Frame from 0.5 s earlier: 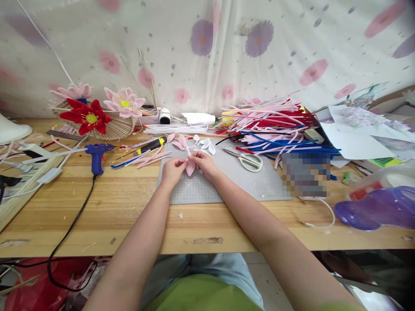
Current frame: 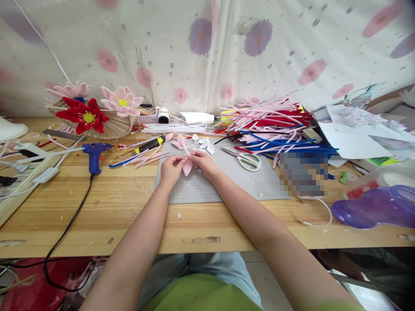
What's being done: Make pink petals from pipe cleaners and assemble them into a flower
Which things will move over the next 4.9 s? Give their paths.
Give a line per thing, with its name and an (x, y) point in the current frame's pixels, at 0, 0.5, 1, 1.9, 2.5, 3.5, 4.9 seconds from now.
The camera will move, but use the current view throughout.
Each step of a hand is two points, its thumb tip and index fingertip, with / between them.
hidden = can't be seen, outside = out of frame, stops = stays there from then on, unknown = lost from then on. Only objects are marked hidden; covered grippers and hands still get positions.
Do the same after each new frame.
pink pipe-cleaner petal: (187, 167) (187, 168) (186, 167) (179, 169) (174, 164) (177, 157) (193, 158)
left hand: (184, 160)/(185, 159) (184, 161)/(185, 161) (186, 159)/(185, 158) (185, 164)/(182, 162) (182, 157)/(173, 149) (181, 152)/(181, 155) (189, 158)/(185, 164)
right hand: (186, 156)/(191, 159) (186, 157)/(190, 160) (187, 154)/(190, 159) (187, 157)/(187, 156) (179, 175)/(179, 177) (178, 163)/(180, 166) (194, 147)/(202, 155)

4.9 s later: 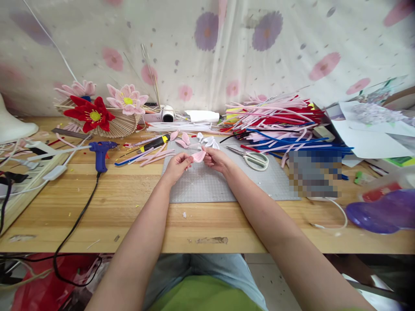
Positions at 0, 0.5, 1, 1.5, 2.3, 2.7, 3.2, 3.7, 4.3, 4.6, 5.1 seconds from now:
pink pipe-cleaner petal: (198, 156) (190, 153) (180, 156) (185, 161) (186, 160) (203, 157) (202, 155) (201, 154) (199, 151) (196, 153) (191, 159)
left hand: (195, 156)/(190, 162) (185, 151)/(178, 145) (179, 150)/(176, 148) (187, 153)/(186, 148) (187, 152)/(185, 148) (200, 161)/(200, 165) (203, 165)/(200, 163) (201, 162)/(202, 163) (201, 161)/(199, 162) (200, 159)/(199, 163) (187, 153)/(184, 164)
right hand: (199, 145)/(208, 153) (195, 145)/(199, 156) (183, 164)/(184, 167) (186, 167)/(184, 171) (186, 163)/(186, 167) (207, 149)/(215, 153) (194, 151)/(198, 157) (190, 155)/(197, 155) (198, 145)/(200, 156) (191, 152)/(192, 158) (194, 153)/(201, 159)

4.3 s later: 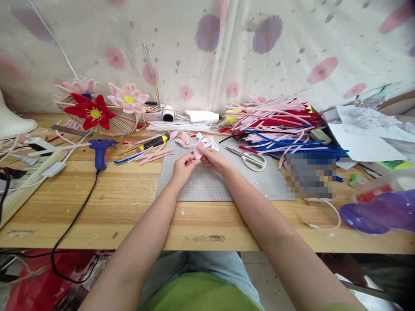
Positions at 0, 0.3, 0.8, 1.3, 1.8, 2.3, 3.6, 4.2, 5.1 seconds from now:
pink pipe-cleaner petal: (198, 151) (195, 152) (190, 158) (185, 160) (187, 155) (192, 152) (190, 158) (191, 159) (191, 161)
left hand: (200, 161)/(198, 161) (199, 158)/(198, 162) (186, 153)/(183, 163) (186, 153)/(180, 162) (182, 152)/(183, 159) (188, 160)/(188, 158) (192, 160)/(192, 156) (192, 160)/(193, 165) (189, 160)/(192, 151)
right hand: (197, 145)/(199, 156) (190, 152)/(191, 157) (193, 152)/(200, 159) (189, 163)/(193, 165) (195, 155)/(198, 157) (213, 143)/(214, 146) (196, 152)/(194, 152) (192, 155)/(192, 159) (197, 148)/(196, 155)

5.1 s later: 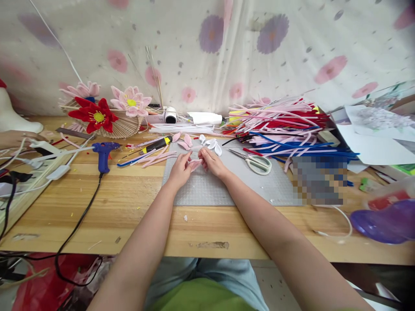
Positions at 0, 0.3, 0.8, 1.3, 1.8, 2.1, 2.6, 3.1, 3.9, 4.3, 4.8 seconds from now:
pink pipe-cleaner petal: (194, 164) (193, 164) (174, 133) (175, 139) stops
short pink pipe cleaner: hidden hidden hidden (166, 157) (166, 157) (167, 156) (181, 161) (187, 171) (182, 157) (180, 156) (187, 163)
bunch of pink pipe cleaners: hidden hidden hidden hidden hidden hidden hidden hidden (267, 144) (231, 146) (217, 153)
black pipe cleaner: (232, 140) (232, 140) (232, 140) (232, 140) (232, 140) (232, 140) (232, 140) (232, 140) (231, 137) (228, 155) (226, 171)
left hand: (192, 163)/(195, 154) (192, 164)/(193, 157) (173, 133)/(168, 130) (176, 162)/(176, 153) (162, 160)/(162, 158) (159, 154)/(161, 153) (173, 161)/(173, 151) (185, 170)/(185, 170) (185, 159)/(184, 162) (184, 157)/(182, 151) (189, 166)/(193, 163)
right hand: (201, 151)/(199, 158) (196, 154)/(196, 157) (202, 152)/(200, 155) (200, 156)/(198, 160) (216, 149)/(213, 149) (222, 154)/(219, 153) (253, 141)/(254, 138) unknown

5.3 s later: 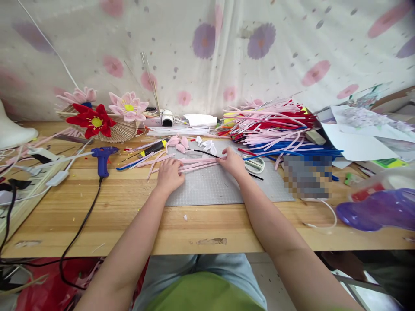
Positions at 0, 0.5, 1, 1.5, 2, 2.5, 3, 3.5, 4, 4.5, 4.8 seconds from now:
long pink pipe cleaner: (198, 168) (206, 166) (203, 166) (212, 153) (209, 160) (195, 144) (192, 162) (194, 170) stops
bunch of pink pipe cleaners: (201, 163) (209, 160) (204, 161) (243, 102) (259, 117) (257, 126) stops
left hand: (180, 173)/(184, 167) (183, 169)/(187, 169) (184, 167)/(186, 166) (186, 166)/(187, 165) (190, 167)/(189, 167) (182, 159)/(185, 164) (195, 168)/(195, 170) (196, 179)/(199, 177) (197, 177)/(199, 178) (203, 176)/(200, 181) (203, 175)/(200, 180)
right hand: (218, 158)/(222, 155) (246, 123)/(245, 122) (220, 161)/(216, 158) (248, 133)/(249, 130) (235, 137)/(240, 126) (208, 143)/(210, 146) (189, 158)/(185, 162) (195, 150)/(192, 155) (196, 147)/(192, 153) (198, 145)/(193, 151) (198, 144)/(194, 151)

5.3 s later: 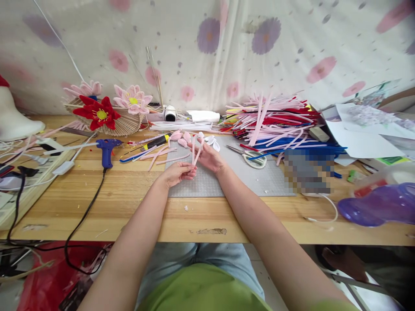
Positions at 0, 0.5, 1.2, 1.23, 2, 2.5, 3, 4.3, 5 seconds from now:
short pink pipe cleaner: (176, 159) (176, 159) (176, 159) (176, 159) (176, 159) (178, 159) (187, 156) stops
long pink pipe cleaner: (196, 155) (202, 158) (203, 160) (202, 160) (197, 163) (189, 162) stops
left hand: (195, 168)/(196, 169) (199, 174)/(198, 175) (200, 175)/(200, 177) (200, 175)/(200, 177) (190, 173)/(190, 176) (170, 161)/(169, 159) (182, 158)/(183, 157) (193, 163)/(196, 168) (197, 165)/(196, 170)
right hand: (201, 142)/(197, 141) (206, 140)/(206, 143) (208, 140)/(209, 142) (208, 140)/(208, 142) (205, 145)/(205, 147) (204, 148)/(203, 155) (197, 153)/(195, 147) (189, 156)/(193, 159) (189, 158)/(193, 161)

